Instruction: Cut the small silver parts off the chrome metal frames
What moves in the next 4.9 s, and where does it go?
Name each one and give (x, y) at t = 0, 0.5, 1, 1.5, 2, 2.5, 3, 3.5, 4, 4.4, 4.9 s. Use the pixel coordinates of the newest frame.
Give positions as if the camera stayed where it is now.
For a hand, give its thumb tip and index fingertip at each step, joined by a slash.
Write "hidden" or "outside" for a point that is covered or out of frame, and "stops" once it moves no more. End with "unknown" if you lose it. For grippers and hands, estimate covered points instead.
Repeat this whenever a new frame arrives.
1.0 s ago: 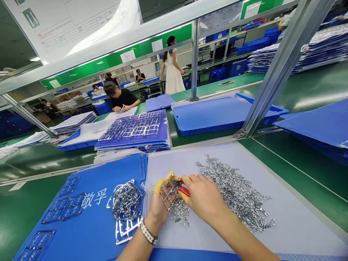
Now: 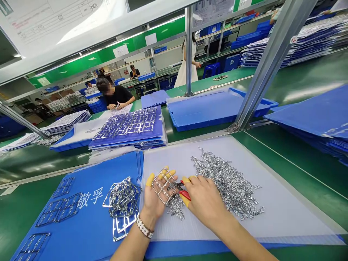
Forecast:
red-handled cutters: (183, 192) (179, 191) (179, 190) (176, 198) (174, 198) (183, 175) (165, 212) (172, 190) (172, 189) (179, 184) (179, 184)
left hand: (155, 172)/(168, 168) (155, 173)/(166, 168) (153, 172)/(162, 166) (151, 172)/(161, 166) (151, 173)/(161, 167) (179, 198)/(168, 171) (150, 170)/(163, 163) (154, 172)/(164, 165) (155, 173)/(164, 166) (156, 173)/(170, 170) (157, 173)/(170, 170)
right hand: (185, 190)/(184, 183) (181, 189)/(182, 185) (181, 189)/(183, 185) (175, 196)/(174, 186) (179, 197)/(175, 189) (173, 177)/(174, 173) (170, 207)/(158, 197) (170, 190)/(171, 183) (175, 189)/(174, 185) (180, 182)/(181, 177) (178, 183)/(179, 177)

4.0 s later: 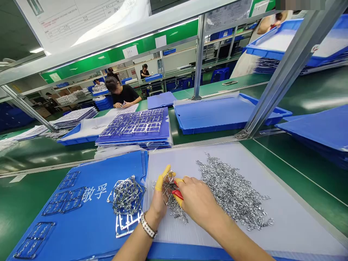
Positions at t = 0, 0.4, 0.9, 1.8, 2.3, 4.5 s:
red-handled cutters: (177, 191) (184, 187) (184, 187) (185, 193) (181, 191) (176, 200)
chrome frame: (73, 199) (73, 199) (73, 199) (73, 199) (73, 199) (102, 188)
left hand: (161, 174)/(170, 167) (161, 174)/(176, 172) (163, 174)/(175, 172) (156, 172)/(171, 170) (155, 173)/(167, 170) (85, 177)/(106, 161)
right hand: (180, 192)/(178, 187) (185, 185)/(186, 180) (183, 185)/(184, 180) (185, 191)/(187, 187) (184, 192)/(186, 188) (175, 202)/(168, 185)

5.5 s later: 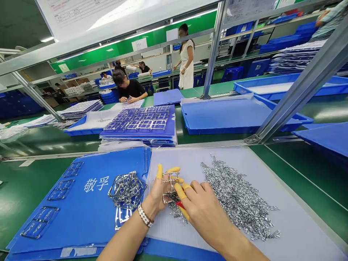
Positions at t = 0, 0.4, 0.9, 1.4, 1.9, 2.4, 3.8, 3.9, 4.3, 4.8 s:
red-handled cutters: (180, 204) (183, 202) (185, 191) (184, 191) (193, 194) (192, 194) (195, 184) (192, 184) (163, 203) (179, 192)
chrome frame: (171, 188) (175, 187) (176, 190) (176, 190) (177, 191) (177, 191) (178, 186) (179, 188) (167, 183) (167, 188)
left hand: (161, 164)/(180, 168) (168, 169)/(180, 168) (169, 169)/(184, 172) (170, 171)/(184, 175) (169, 170)/(186, 176) (167, 170)/(188, 179) (184, 191)/(176, 167) (192, 202)/(178, 168) (160, 169)/(169, 164) (157, 166)/(172, 166)
right hand: (183, 197)/(177, 186) (188, 197)/(182, 190) (187, 187)/(184, 177) (187, 187)/(184, 179) (194, 192)/(191, 182) (194, 191)/(193, 184) (187, 187)/(186, 183) (185, 182)/(184, 179) (175, 196)/(163, 186) (177, 193)/(175, 179)

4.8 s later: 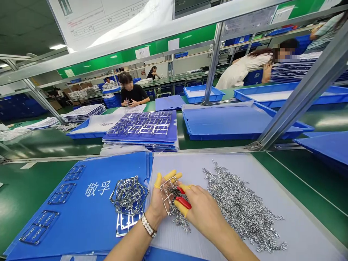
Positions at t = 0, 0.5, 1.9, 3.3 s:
red-handled cutters: (182, 199) (181, 200) (187, 194) (186, 202)
right hand: (180, 200)/(178, 185) (179, 202)/(180, 196) (190, 195)/(191, 191) (189, 203)/(190, 200)

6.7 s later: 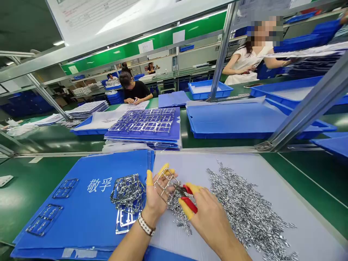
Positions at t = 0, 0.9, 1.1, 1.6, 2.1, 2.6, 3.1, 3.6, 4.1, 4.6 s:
red-handled cutters: (187, 198) (178, 198) (177, 198) (179, 198) (184, 191) (184, 192) (187, 196) (187, 199) (183, 206) (187, 205)
chrome frame: (167, 186) (169, 191) (169, 191) (169, 192) (172, 194) (172, 195) (172, 193) (171, 193) stops
left hand: (151, 169)/(168, 166) (156, 172)/(172, 171) (157, 172)/(172, 171) (157, 173)/(172, 171) (159, 173)/(176, 173) (160, 174)/(175, 173) (159, 174)/(175, 173) (157, 173)/(172, 172) (154, 173)/(169, 171) (153, 176)/(167, 170)
right hand: (184, 195)/(183, 184) (178, 198)/(177, 185) (179, 198)/(177, 185) (182, 197)/(180, 188) (185, 191)/(186, 184) (185, 192)/(187, 187) (189, 194)/(189, 186) (188, 198)/(190, 192) (185, 205)/(185, 196) (184, 205)/(184, 199)

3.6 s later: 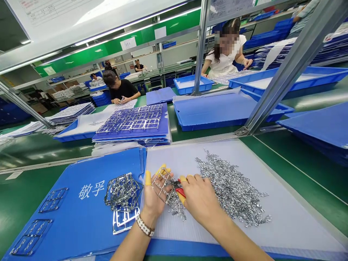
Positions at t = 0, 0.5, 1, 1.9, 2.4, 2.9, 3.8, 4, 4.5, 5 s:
red-handled cutters: (180, 189) (177, 196) (180, 195) (163, 212) (173, 189) (174, 188) (181, 183) (181, 183) (182, 184) (184, 182)
chrome frame: (162, 184) (160, 182) (161, 183) (162, 181) (164, 186) (165, 186) (167, 187) stops
left hand: (149, 169)/(164, 166) (146, 169)/(161, 165) (146, 172)/(159, 164) (151, 168)/(163, 162) (155, 170)/(167, 164) (157, 173)/(168, 166) (158, 172)/(171, 168) (160, 173)/(172, 169) (160, 174)/(172, 169) (157, 171)/(173, 170)
right hand: (181, 188)/(182, 182) (179, 195)/(178, 187) (178, 195)/(177, 190) (170, 207)/(161, 204) (172, 188)/(174, 181) (172, 190)/(174, 183) (179, 183)/(182, 178) (179, 183)/(182, 178) (179, 185)/(180, 179) (185, 182)/(183, 174)

